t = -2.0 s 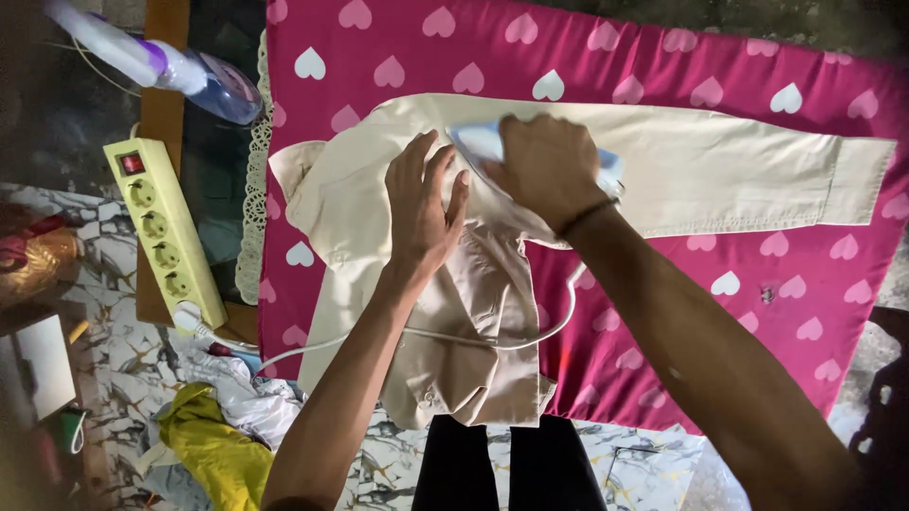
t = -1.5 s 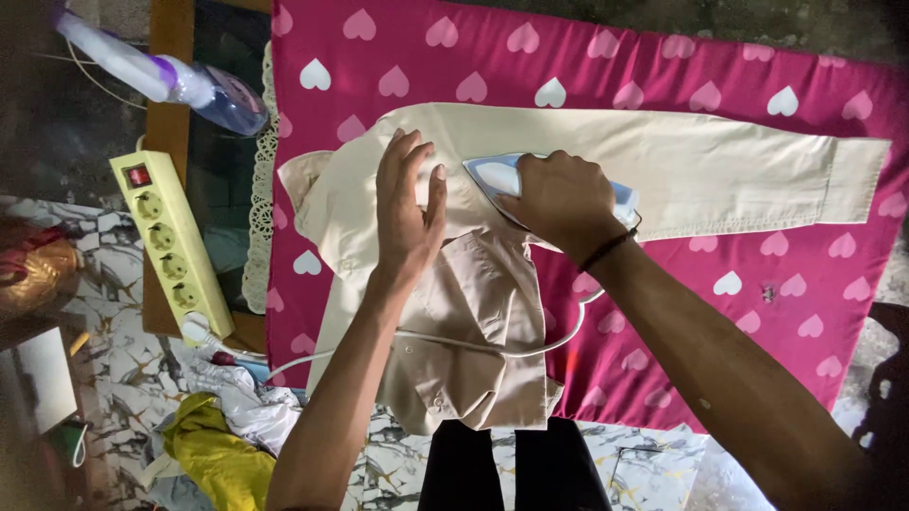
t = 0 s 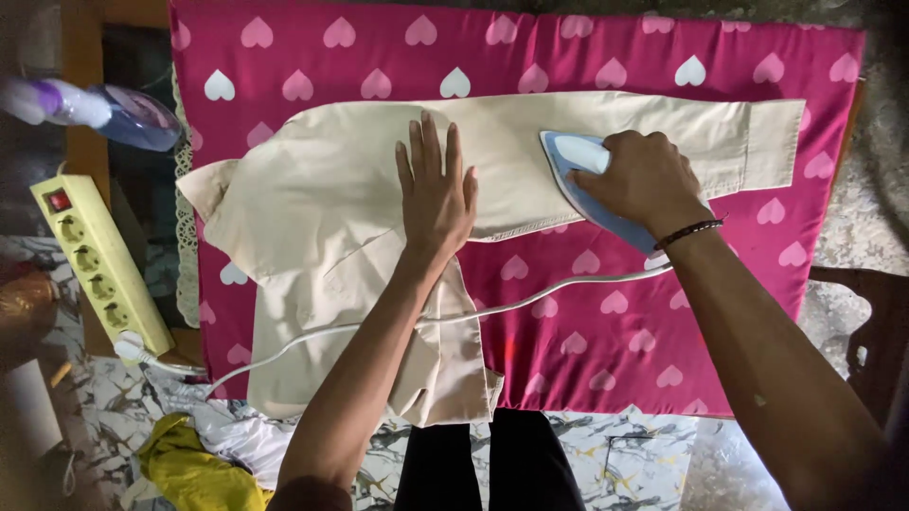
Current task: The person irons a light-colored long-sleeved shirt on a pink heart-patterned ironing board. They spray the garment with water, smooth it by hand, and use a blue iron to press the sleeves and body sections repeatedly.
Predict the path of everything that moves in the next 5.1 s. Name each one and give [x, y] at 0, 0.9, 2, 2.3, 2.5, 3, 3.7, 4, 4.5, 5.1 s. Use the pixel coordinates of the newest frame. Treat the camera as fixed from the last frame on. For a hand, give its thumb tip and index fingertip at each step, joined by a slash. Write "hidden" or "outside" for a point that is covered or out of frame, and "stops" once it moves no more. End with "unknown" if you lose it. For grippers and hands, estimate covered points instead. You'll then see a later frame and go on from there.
blue and white iron: [614, 187] [663, 159] [757, 191] [751, 218] [758, 200] [723, 207] [502, 191] [406, 154] [259, 204] [98, 252]
left hand: [471, 167]/[450, 122] [476, 174]/[455, 132] [657, 199]/[648, 147] [632, 196]/[630, 147] [626, 194]/[631, 147] [603, 235]/[604, 215] [485, 334]/[473, 308] [460, 351]/[443, 327] [415, 400]/[400, 366] [223, 394]/[205, 391]
right hand: [575, 177]/[600, 155] [628, 140]/[669, 126] [726, 169]/[757, 180] [727, 192]/[768, 197] [730, 180]/[763, 194] [691, 183]/[730, 174] [465, 182]/[496, 160] [369, 154]/[400, 122] [236, 208]/[271, 169] [146, 271]/[138, 248]

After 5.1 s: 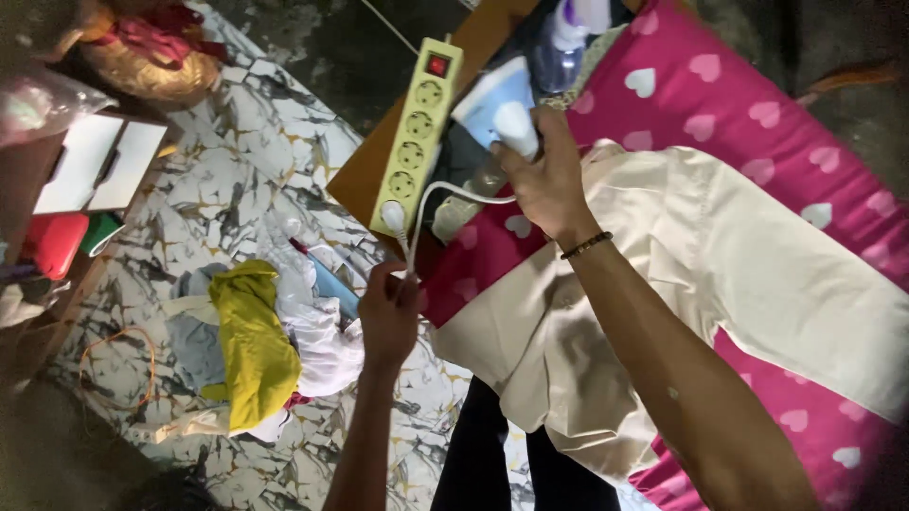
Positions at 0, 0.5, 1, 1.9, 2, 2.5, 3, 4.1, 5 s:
blue and white iron: [500, 114] [502, 115] [516, 59] stops
cream long-sleeved shirt: [646, 291] [646, 291] [646, 291] [660, 316] [658, 316] outside outside [659, 253] [674, 260]
left hand: [416, 286]/[403, 270] [429, 298]/[419, 289] [576, 279]/[576, 250] [659, 251]/[671, 226] [651, 275]/[657, 250] unknown
right hand: [493, 153]/[510, 132] [492, 143]/[518, 122] [716, 262]/[735, 250] outside outside outside outside [843, 442]/[873, 434] [677, 324]/[729, 302]

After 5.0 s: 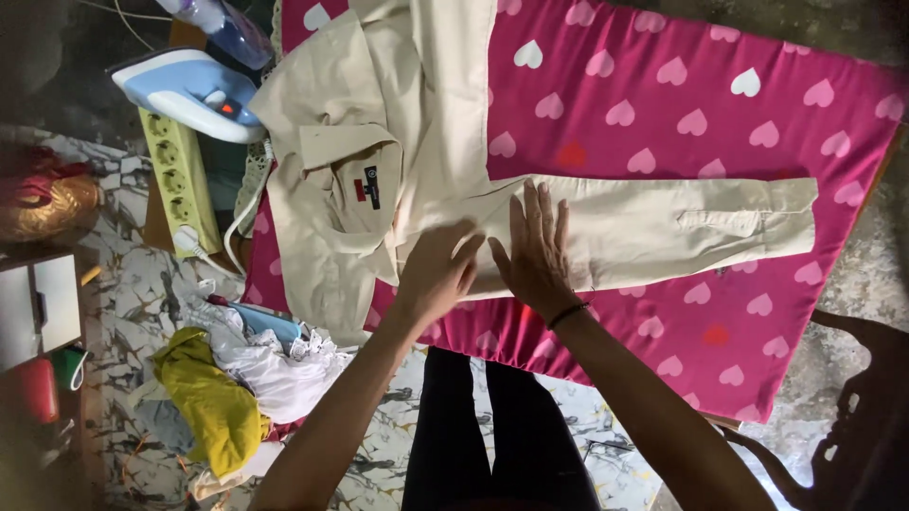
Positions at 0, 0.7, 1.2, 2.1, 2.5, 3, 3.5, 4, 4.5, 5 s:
purple spray bottle: [224, 24] [224, 24] [224, 24] [224, 24] [214, 47] [430, 139] [513, 368] [522, 405] [626, 399] [659, 393]
left hand: [470, 260]/[478, 232] [466, 190]/[468, 165] [479, 234]/[473, 177] [243, 221]/[249, 210] [286, 196]/[284, 181] [370, 229]/[364, 214] [461, 316]/[446, 277] [458, 291]/[459, 260] [612, 303]/[608, 263] [613, 310]/[612, 269]
right hand: [492, 241]/[516, 198] [482, 243]/[507, 197] [472, 252]/[499, 199] [190, 76]/[188, 12] [170, 47]/[167, 10] [382, 142]/[428, 88] [492, 361]/[485, 345] [507, 395]/[513, 385] [626, 384]/[631, 371] [671, 377]/[670, 380]

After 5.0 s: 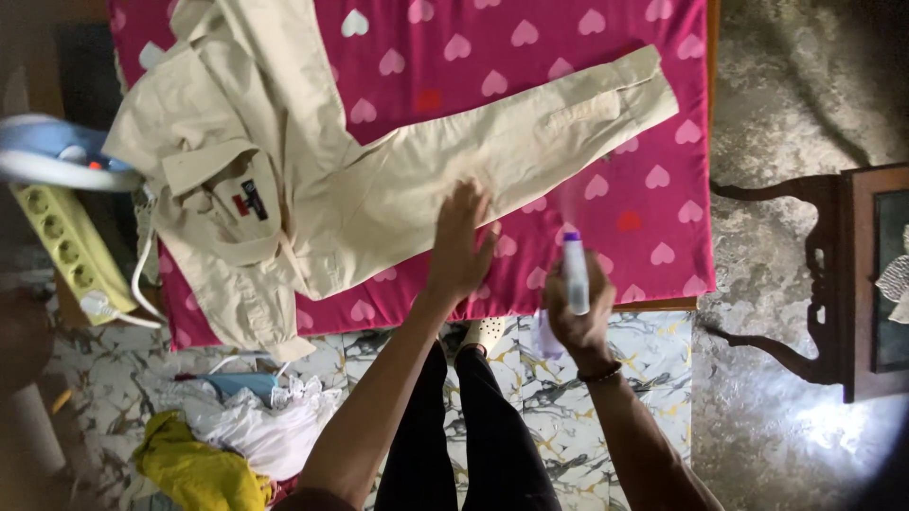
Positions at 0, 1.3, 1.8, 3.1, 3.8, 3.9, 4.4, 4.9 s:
blue and white iron: [64, 153] [64, 153] [64, 153] [60, 158] [336, 234] [386, 241] [395, 196] [383, 219]
purple spray bottle: [565, 295] [63, 130] [25, 84] [72, 75] stops
left hand: [496, 228]/[484, 191] [87, 289]/[70, 274] [75, 245]/[45, 234] [128, 286]/[120, 278] [307, 348]/[311, 346] [317, 286]/[324, 287] [331, 209]/[319, 176] [313, 205]/[305, 174]
right hand: [561, 271]/[561, 274] outside outside [26, 193]/[39, 169] [284, 204]/[320, 210] [337, 209]/[377, 218] [352, 158]/[391, 166] [343, 184]/[378, 193]

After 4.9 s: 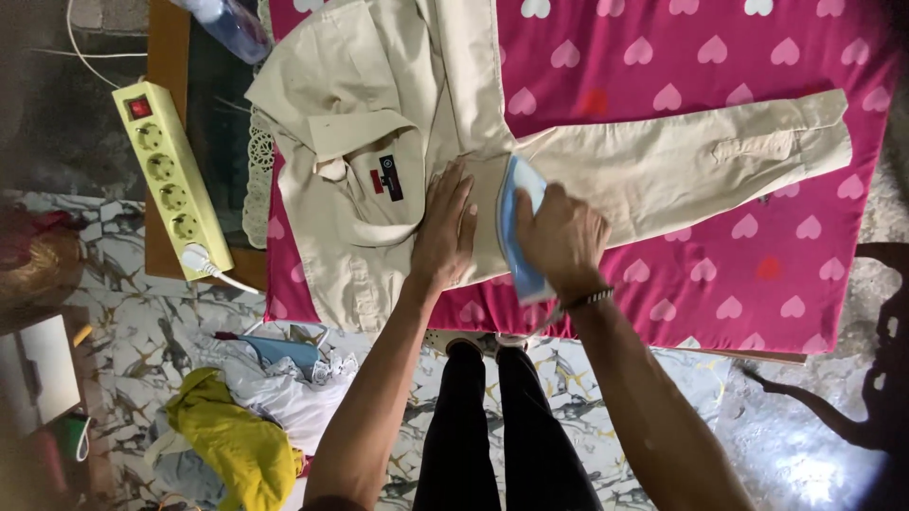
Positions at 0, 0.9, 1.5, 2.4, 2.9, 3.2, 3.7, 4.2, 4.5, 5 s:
blue and white iron: [531, 230] [486, 280] [513, 255] [540, 210] [537, 199] [515, 236] [541, 220] [553, 213] [543, 213] [496, 257]
left hand: [475, 207]/[471, 173] [430, 228]/[439, 211] [426, 225]/[433, 206] [482, 181]/[492, 147] [473, 154]/[469, 117] [464, 152]/[464, 116] [463, 151]/[463, 117] [465, 153]/[459, 119] [465, 156]/[468, 127] [447, 150]/[456, 117]
right hand: [520, 192]/[545, 206] [468, 248]/[490, 254] [497, 222]/[523, 225] [523, 174]/[554, 170] [518, 160]/[545, 165] [492, 207]/[516, 204] [517, 192]/[539, 185] [530, 181]/[558, 175] [519, 182]/[544, 176] [468, 233]/[494, 234]

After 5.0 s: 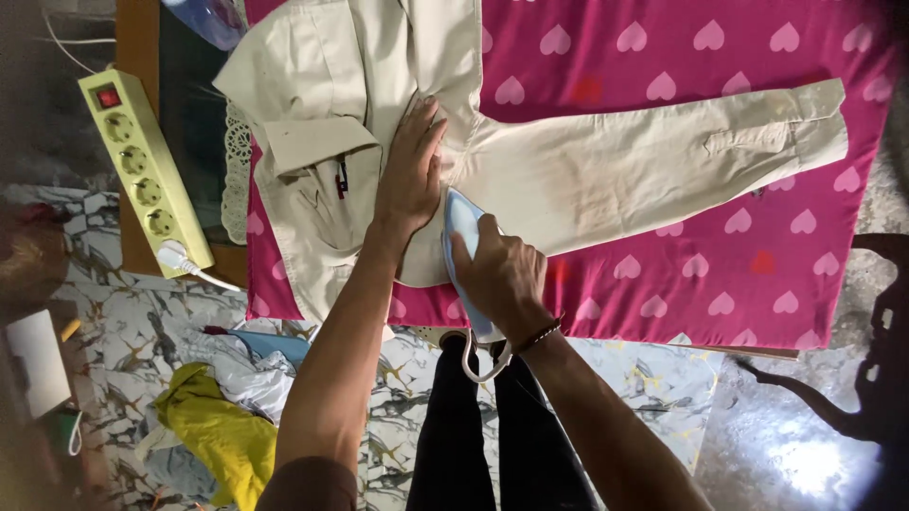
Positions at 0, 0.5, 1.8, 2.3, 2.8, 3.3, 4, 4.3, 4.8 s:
blue and white iron: [479, 263] [533, 211] [560, 237] [554, 208] [522, 184] [500, 245] [571, 231] [597, 185] [615, 211]
left hand: [434, 149]/[442, 116] [440, 144]/[445, 113] [464, 157]/[464, 121] [475, 172]/[463, 122] [460, 147]/[458, 114] [413, 129]/[437, 113] [495, 194]/[482, 146] [496, 196]/[483, 149] [488, 189]/[483, 146]
right hand: [454, 235]/[482, 236] [519, 172]/[547, 173] [543, 205]/[572, 195] [531, 176]/[560, 162] [500, 144]/[524, 148] [466, 242]/[484, 216] [552, 200]/[574, 193] [580, 145]/[603, 147] [601, 176]/[623, 179]

